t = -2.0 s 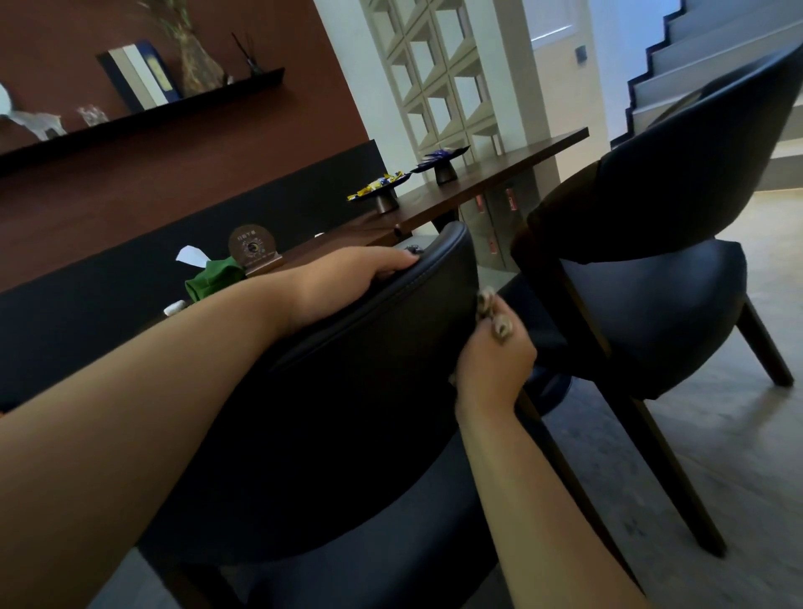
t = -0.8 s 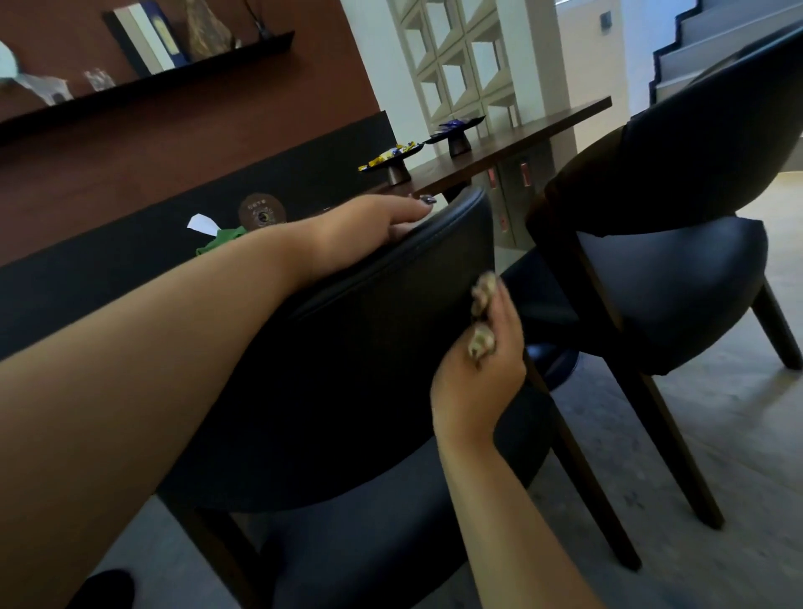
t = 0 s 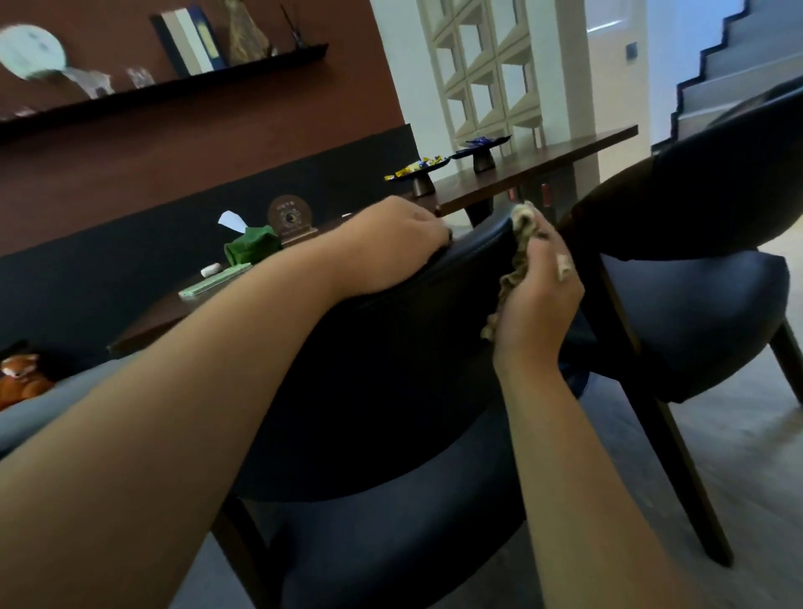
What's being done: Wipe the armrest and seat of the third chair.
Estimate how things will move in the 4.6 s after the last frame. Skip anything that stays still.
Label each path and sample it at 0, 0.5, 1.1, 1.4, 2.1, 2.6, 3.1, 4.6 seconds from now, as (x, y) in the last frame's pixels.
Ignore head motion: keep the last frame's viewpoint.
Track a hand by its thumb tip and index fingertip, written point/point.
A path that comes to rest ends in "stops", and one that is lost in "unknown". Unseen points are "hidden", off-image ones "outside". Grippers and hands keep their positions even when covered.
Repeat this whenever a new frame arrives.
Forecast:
green and beige checkered cloth: (518, 261) (384, 317) (321, 462) (284, 427) (283, 365) (388, 385) (523, 282) (527, 329)
left hand: (438, 230)/(445, 254) (261, 302)/(280, 345) (212, 469)/(269, 445) (230, 477)/(289, 450) (268, 502)/(302, 462) (304, 478)/(356, 434) (310, 485)/(354, 445) (348, 483)/(355, 454)
right hand: (530, 239)/(522, 212) (404, 312)/(390, 262) (348, 483)/(321, 473) (320, 458)/(291, 454) (318, 390)/(275, 376) (391, 385)/(366, 354) (519, 290)/(524, 250) (526, 327)/(516, 309)

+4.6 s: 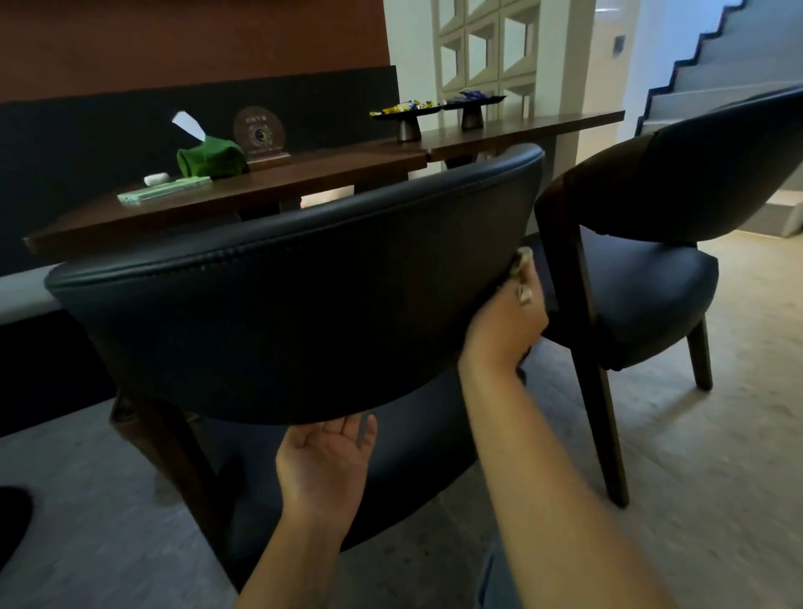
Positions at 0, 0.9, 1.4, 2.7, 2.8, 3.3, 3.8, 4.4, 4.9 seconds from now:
green and beige checkered cloth: (521, 276) (534, 233) (469, 281) (111, 477) (52, 443) (204, 445) (193, 509) (293, 475) (397, 455)
left hand: (317, 413)/(331, 382) (317, 410)/(331, 378) (326, 406)/(338, 390) (129, 541)/(159, 516) (133, 549)/(165, 522) (80, 591)/(147, 534) (78, 597)/(158, 534) (238, 519)/(198, 485) (326, 499)/(316, 455)
right hand: (522, 272)/(511, 256) (525, 248)/(539, 219) (468, 297)/(512, 240) (118, 467)/(106, 456) (61, 433)/(47, 422) (184, 516)/(185, 486) (185, 540)/(190, 545) (273, 533)/(258, 501) (409, 481)/(378, 453)

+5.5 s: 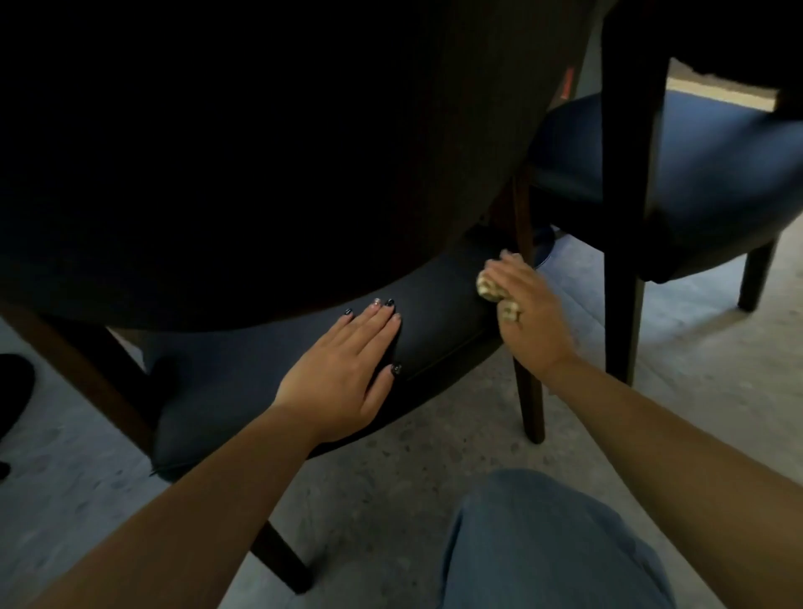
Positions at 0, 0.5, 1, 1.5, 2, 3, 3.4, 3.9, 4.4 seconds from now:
green and beige checkered cloth: (494, 291) (535, 295) (466, 379) (378, 442) (223, 503) (328, 416) (548, 281) (473, 355) (475, 330)
left hand: (393, 366)/(395, 312) (391, 365)/(393, 316) (385, 363)/(389, 324) (209, 474)/(224, 418) (118, 535)/(138, 461) (190, 512)/(176, 451) (273, 476)/(248, 398) (253, 489)/(246, 396) (246, 492)/(241, 401)
right hand: (505, 304)/(491, 265) (553, 293)/(543, 291) (473, 372)/(462, 357) (382, 428)/(364, 412) (229, 488)/(204, 477) (334, 466)/(313, 456) (547, 278)/(537, 270) (450, 371)/(475, 351) (468, 343)/(484, 290)

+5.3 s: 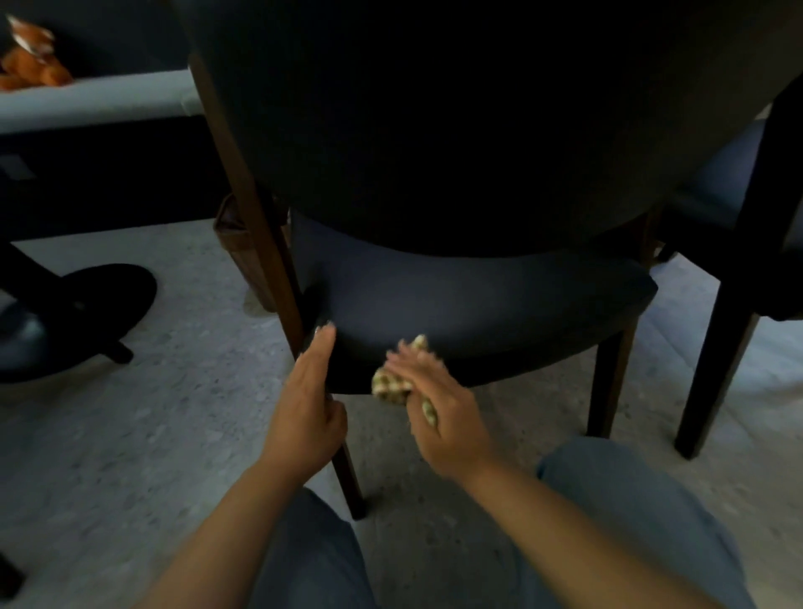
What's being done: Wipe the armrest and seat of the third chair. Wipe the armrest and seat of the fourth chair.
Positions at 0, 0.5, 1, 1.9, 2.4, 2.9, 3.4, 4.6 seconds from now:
green and beige checkered cloth: (399, 380) (380, 339) (282, 316) (360, 345) (294, 420) (328, 433) (333, 390) (531, 366)
left hand: (330, 400)/(327, 326) (301, 398)/(281, 331) (235, 307)/(245, 296) (249, 379)/(254, 368) (284, 374)/(276, 371) (266, 449)/(327, 335) (328, 414)/(296, 319) (470, 320)/(446, 262)
right hand: (412, 386)/(393, 355) (378, 342)/(365, 329) (261, 246)/(239, 234) (410, 276)/(399, 285) (308, 485)/(278, 483) (283, 396)/(292, 365) (339, 392)/(347, 369) (565, 344)/(535, 307)

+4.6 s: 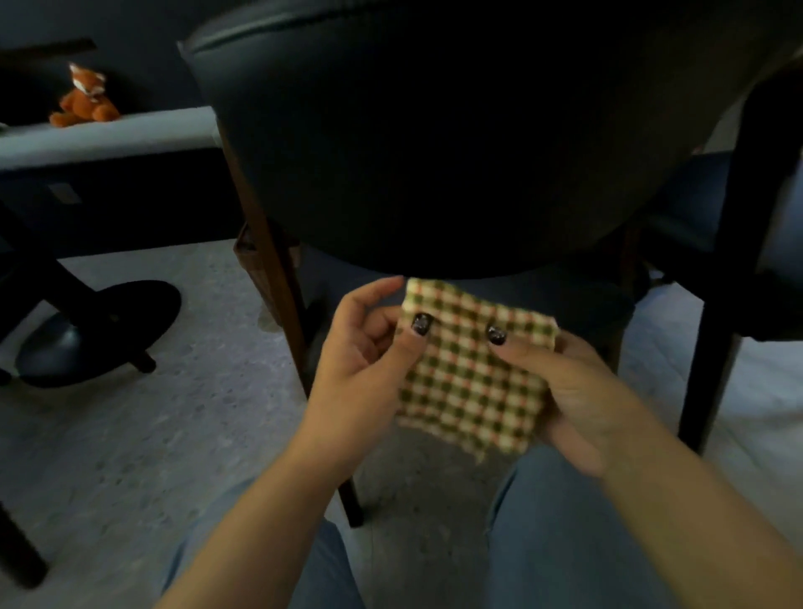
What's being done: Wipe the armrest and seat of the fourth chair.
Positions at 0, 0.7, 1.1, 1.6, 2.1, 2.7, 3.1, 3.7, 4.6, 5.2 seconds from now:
green and beige checkered cloth: (472, 370) outside outside (505, 50) (488, 165) (493, 224) (491, 265) (477, 282) (487, 377) outside
left hand: (420, 332)/(408, 284) outside outside (468, 10)/(463, 14) (453, 143)/(454, 148) (455, 217)/(449, 230) (466, 239)/(452, 286) (425, 277)/(422, 303) (441, 374)/(419, 436) (510, 246)/(502, 246)
right hand: (494, 352)/(479, 323) outside outside (512, 23)/(524, 17) (512, 137)/(526, 160) (512, 197)/(529, 223) (510, 252)/(526, 273) (506, 262)/(513, 277) (501, 322)/(524, 355) outside

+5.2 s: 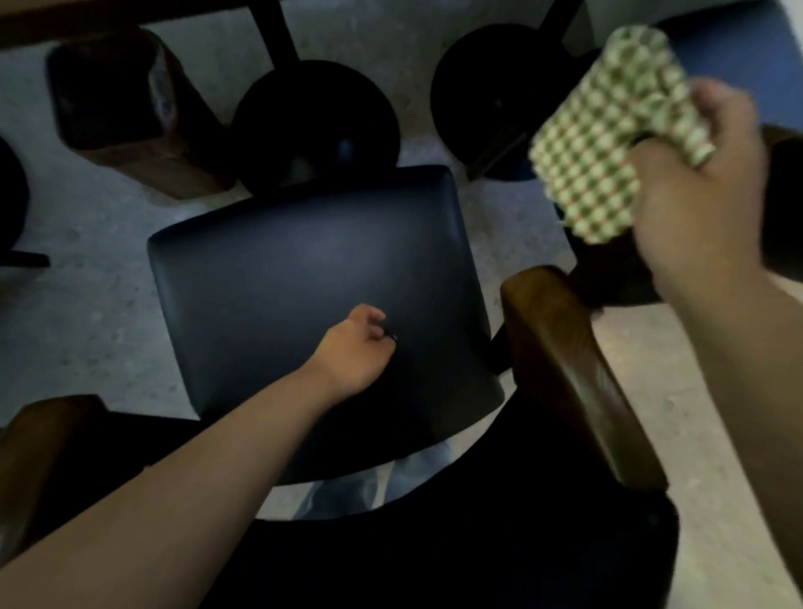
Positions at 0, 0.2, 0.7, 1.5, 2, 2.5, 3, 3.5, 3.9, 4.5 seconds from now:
green and beige checkered cloth: (612, 136) (581, 205) (486, 308) (454, 172) (415, 159) (252, 192) (145, 240) (188, 353) (154, 278) (228, 199)
left hand: (388, 339)/(385, 321) (431, 330)/(415, 262) (410, 337)/(423, 245) (324, 280)/(287, 244) (310, 295)/(280, 255) (214, 314)/(239, 273) (155, 344)/(108, 307) (116, 365)/(66, 345) (114, 321)/(61, 291) (243, 289)/(214, 224)
right hand: (646, 145)/(669, 85) (588, 199)/(580, 180) (490, 303)/(482, 314) (437, 171)/(437, 191) (414, 158)/(421, 168) (245, 189)/(260, 199) (131, 241)/(154, 239) (198, 392)/(205, 389) (164, 318)/(169, 309) (226, 195)/(245, 202)

